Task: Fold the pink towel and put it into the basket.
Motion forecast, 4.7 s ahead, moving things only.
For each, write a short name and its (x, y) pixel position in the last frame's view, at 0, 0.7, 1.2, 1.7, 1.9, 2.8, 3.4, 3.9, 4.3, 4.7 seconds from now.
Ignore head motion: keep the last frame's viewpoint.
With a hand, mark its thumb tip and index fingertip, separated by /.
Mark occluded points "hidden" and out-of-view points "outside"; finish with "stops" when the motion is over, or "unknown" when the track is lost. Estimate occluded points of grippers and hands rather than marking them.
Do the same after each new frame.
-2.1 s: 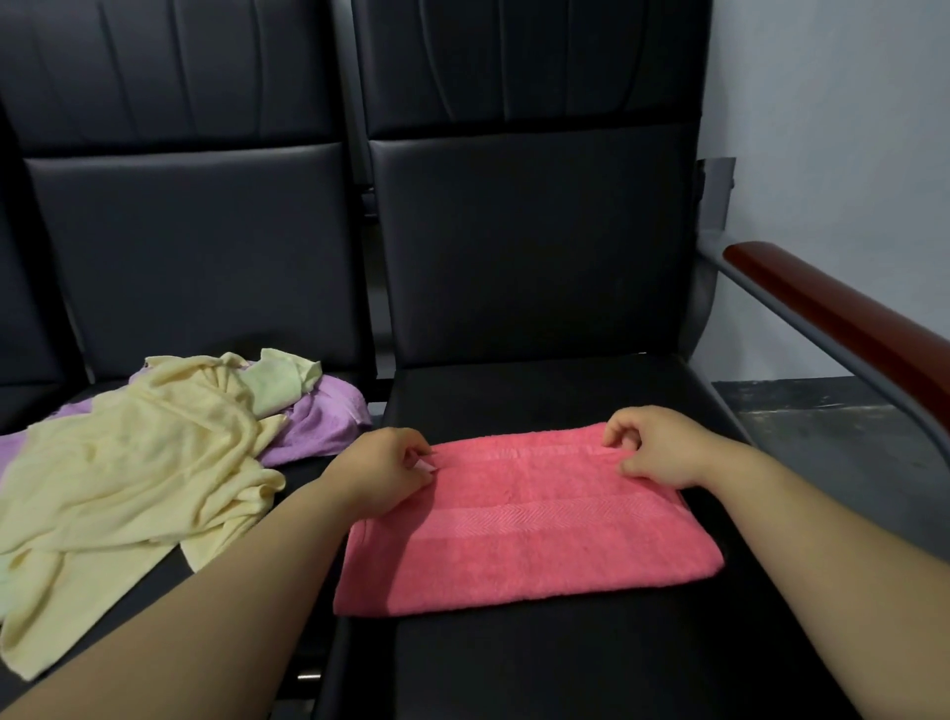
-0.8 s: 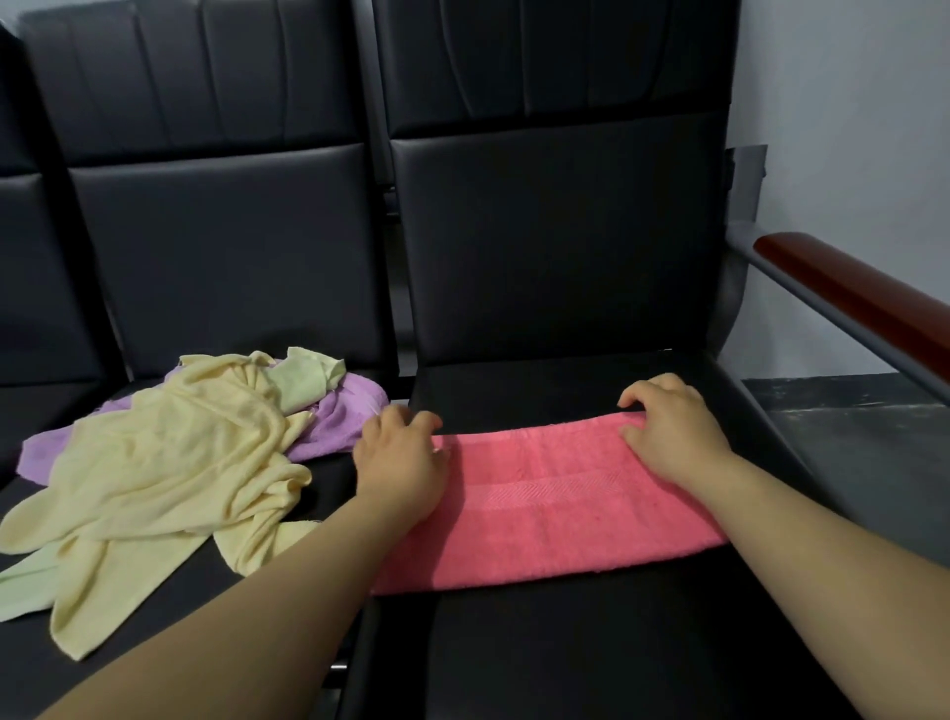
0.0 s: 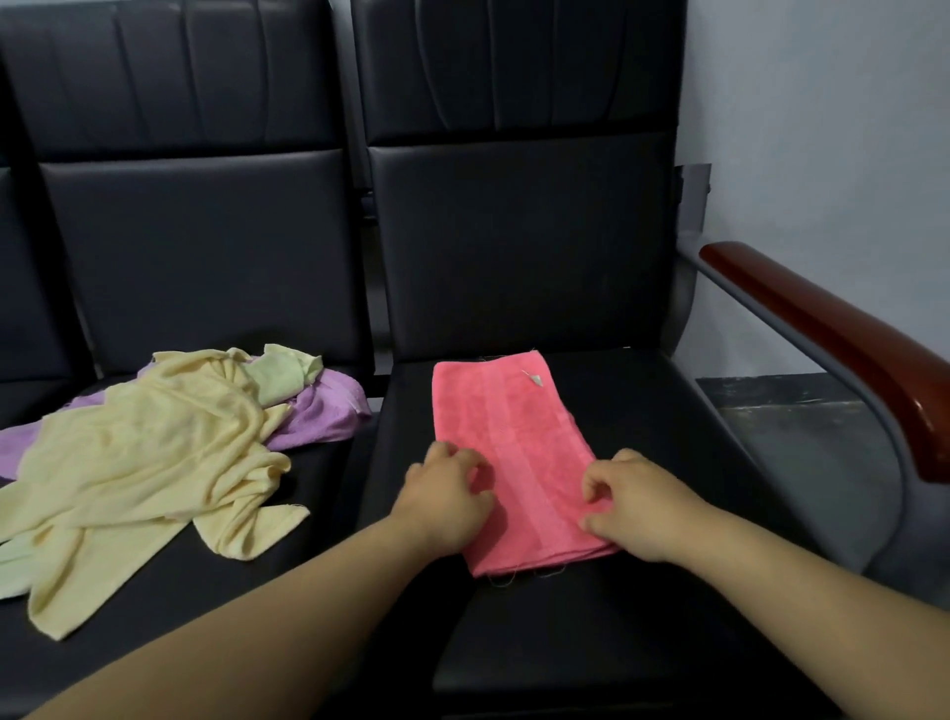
pink towel: (517, 460) (523, 476) (545, 528) (526, 529) (523, 514) (516, 501) (505, 489) (504, 495) (509, 492) (512, 464)
left hand: (492, 494)/(490, 472) (433, 517)/(456, 455) (431, 446)/(439, 433) (441, 446)/(446, 452) (442, 441)/(444, 448) (431, 440)/(431, 445) (480, 567)/(481, 512) (456, 552)/(469, 495) (444, 478)/(444, 445) (452, 453)/(447, 425)
right hand: (580, 520)/(585, 506) (600, 502)/(578, 453) (605, 454)/(594, 427) (566, 448)/(562, 434) (555, 440)/(551, 431) (549, 434)/(546, 433) (536, 555)/(517, 501) (537, 510)/(518, 489) (538, 508)/(525, 463) (559, 452)/(552, 434)

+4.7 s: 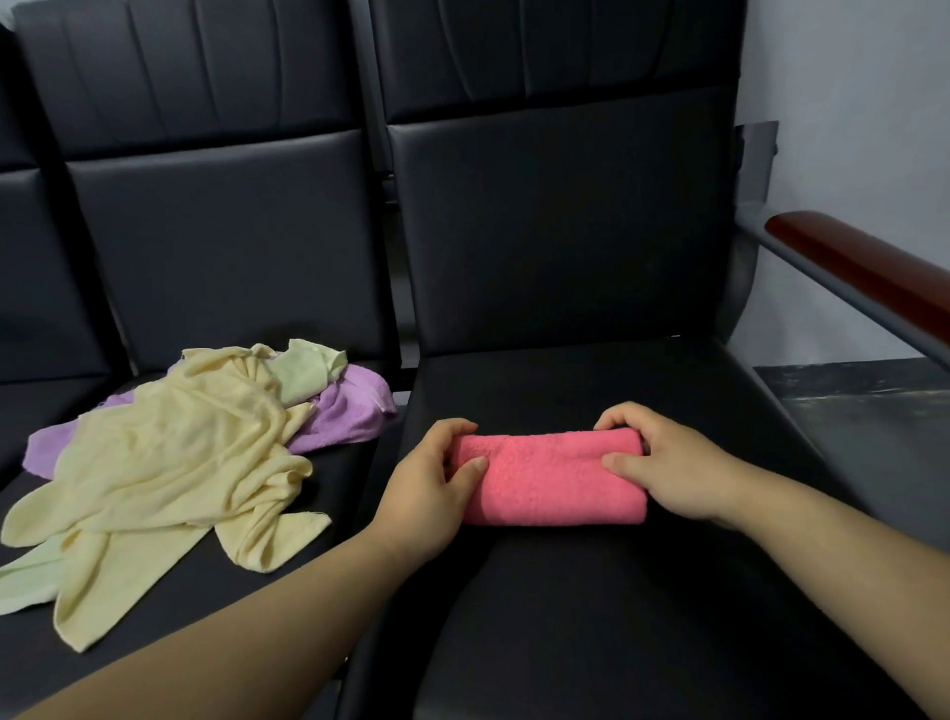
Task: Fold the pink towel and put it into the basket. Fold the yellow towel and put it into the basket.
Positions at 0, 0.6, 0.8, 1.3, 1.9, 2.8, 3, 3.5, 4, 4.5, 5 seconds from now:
yellow towel: (166, 457) (166, 457) (166, 457) (166, 457) (166, 457) (166, 457) (166, 457) (166, 457) (166, 457) (169, 471) (187, 483)
left hand: (482, 458)/(476, 428) (482, 453)/(492, 428) (486, 458)/(503, 456) (486, 492)/(504, 475) outside outside outside (523, 517)/(519, 458) (158, 481)/(139, 447) (147, 493)/(158, 476) (162, 486)/(166, 477)
right hand: (602, 459)/(594, 438) (594, 438)/(614, 404) (596, 460)/(588, 454) (597, 474)/(591, 460) outside unknown

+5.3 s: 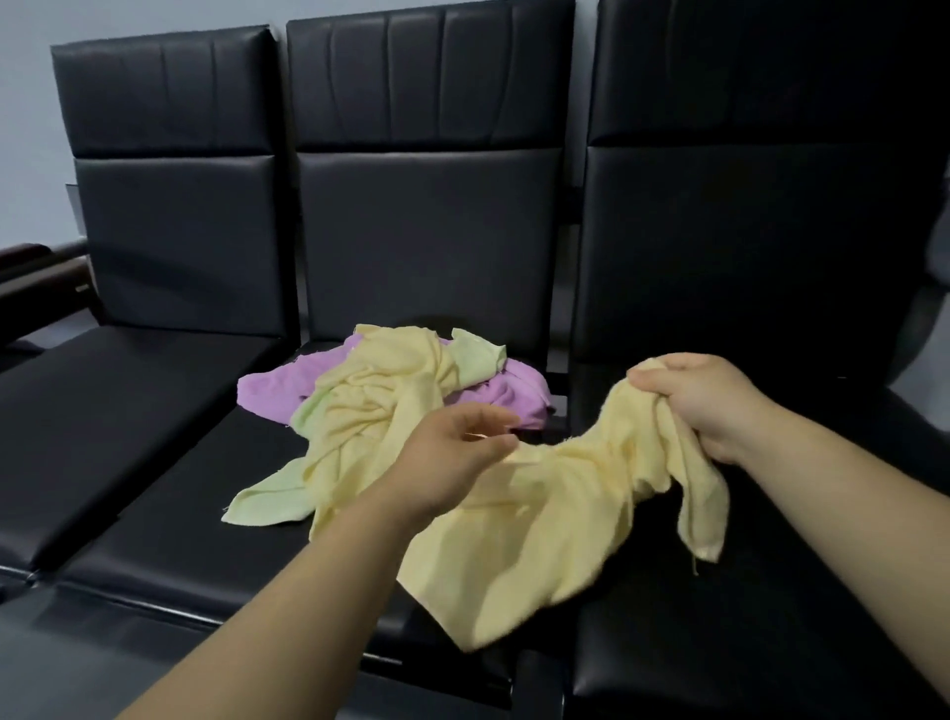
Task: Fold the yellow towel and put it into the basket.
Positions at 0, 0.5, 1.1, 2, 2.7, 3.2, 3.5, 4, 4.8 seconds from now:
yellow towel: (549, 505) (541, 516) (663, 484) (755, 490) (866, 524) (905, 515) (894, 499) (856, 496) (844, 489)
left hand: (514, 443)/(519, 426) (530, 537)/(525, 493) (585, 554)/(599, 518) (642, 530)/(648, 532) (773, 523)/(788, 508) (830, 458)/(834, 457) (798, 420)/(798, 418) (753, 438)/(773, 442) (708, 412)/(743, 420)
right hand: (628, 377)/(624, 382) (567, 520)/(577, 465) (650, 558)/(646, 489) (715, 563)/(705, 552) (848, 492)/(831, 481) (889, 479)/(884, 461) (874, 475)/(867, 467) (861, 431)/(848, 430) (861, 531)/(840, 523)

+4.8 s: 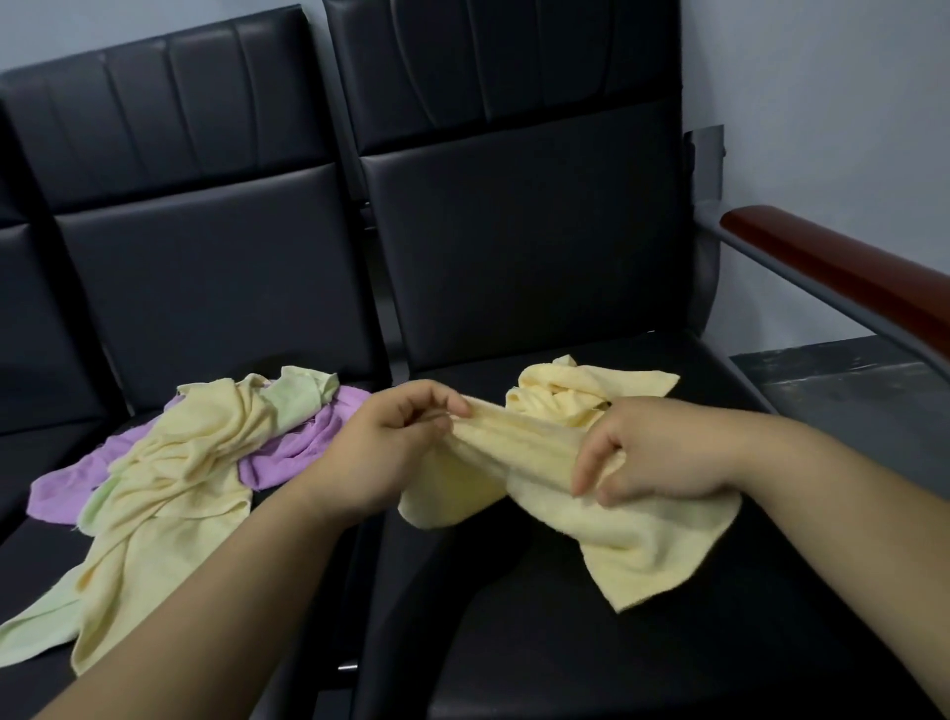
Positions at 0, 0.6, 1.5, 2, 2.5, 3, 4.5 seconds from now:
yellow towel: (557, 468) (549, 463) (552, 434) (544, 451) (546, 534) (530, 289) (564, 473)
left hand: (443, 418)/(468, 420) (476, 408)/(482, 401) (500, 462)/(507, 457) (489, 490)/(499, 473) (423, 541)/(444, 522) (373, 196)/(412, 180) (486, 487)/(507, 478)
right hand: (589, 500)/(564, 500) (584, 500)/(563, 502) (579, 368)/(562, 379) (591, 396)/(569, 417) (641, 582)/(604, 574) (601, 136)/(558, 165) (655, 476)/(624, 464)

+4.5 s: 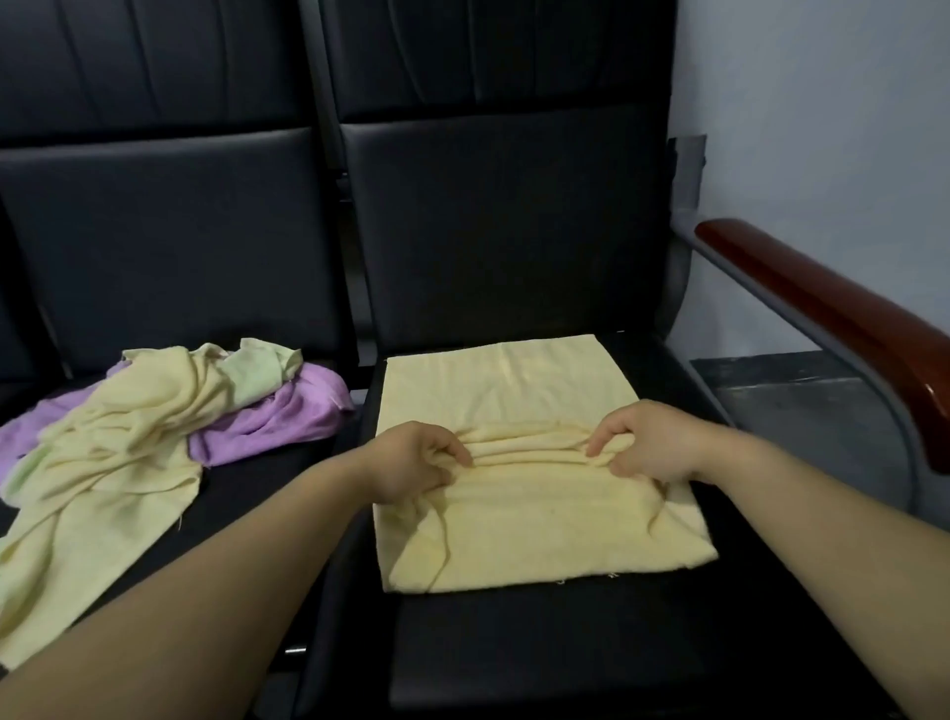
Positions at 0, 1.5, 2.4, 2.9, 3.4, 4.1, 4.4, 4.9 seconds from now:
yellow towel: (527, 468) (517, 585) (520, 577) (516, 571) (500, 555) (495, 283) (518, 495) (513, 489)
left hand: (448, 477)/(471, 469) (377, 453)/(385, 448) (382, 440)/(380, 441) (375, 438)/(369, 447) (325, 399)/(320, 392) (277, 294)/(274, 293) (339, 535)/(335, 532) (416, 485)/(422, 464)
right hand: (613, 475)/(585, 461) (638, 485)/(623, 468) (643, 459)/(634, 454) (645, 443)/(626, 434) (626, 385)/(613, 375) (712, 217)/(692, 214) (688, 494)/(657, 489) (613, 458)/(590, 439)

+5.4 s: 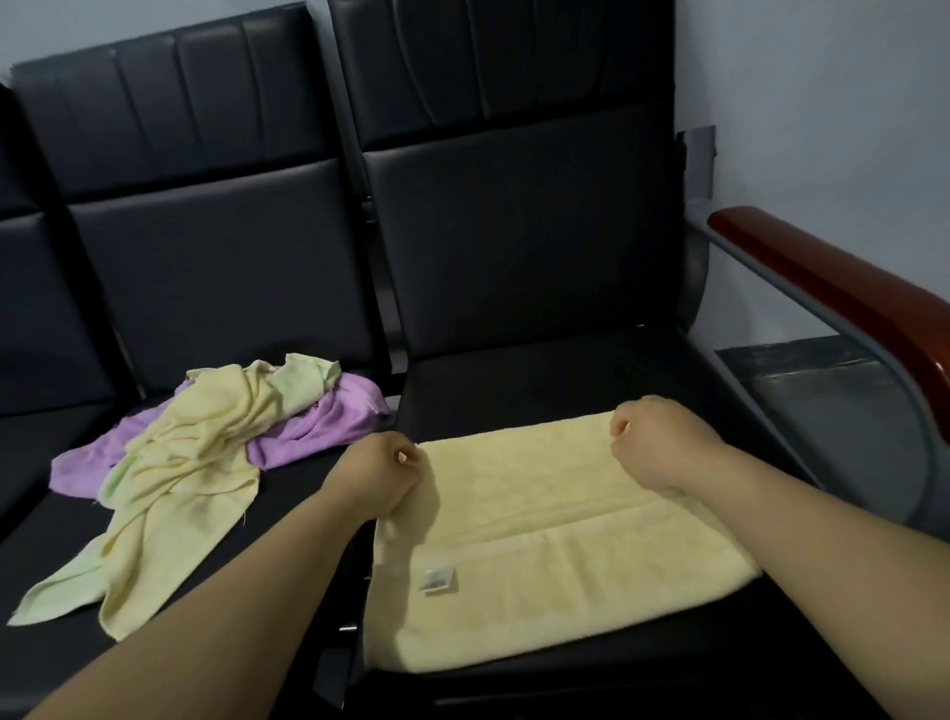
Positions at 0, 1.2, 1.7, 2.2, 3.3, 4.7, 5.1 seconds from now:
yellow towel: (542, 534) (548, 518) (547, 512) (540, 514) (546, 461) (528, 448) (518, 441)
left hand: (413, 462)/(419, 461) (410, 424)/(409, 429) (400, 423)/(404, 412) (422, 552)/(435, 529) (495, 444)/(495, 420) (478, 504)/(481, 493) (442, 478)/(440, 469)
right hand: (627, 437)/(617, 438) (634, 411)/(629, 393) (641, 390)/(636, 372) (661, 552)/(628, 511) (608, 411)/(593, 397) (587, 531)/(573, 510) (591, 467)/(584, 448)

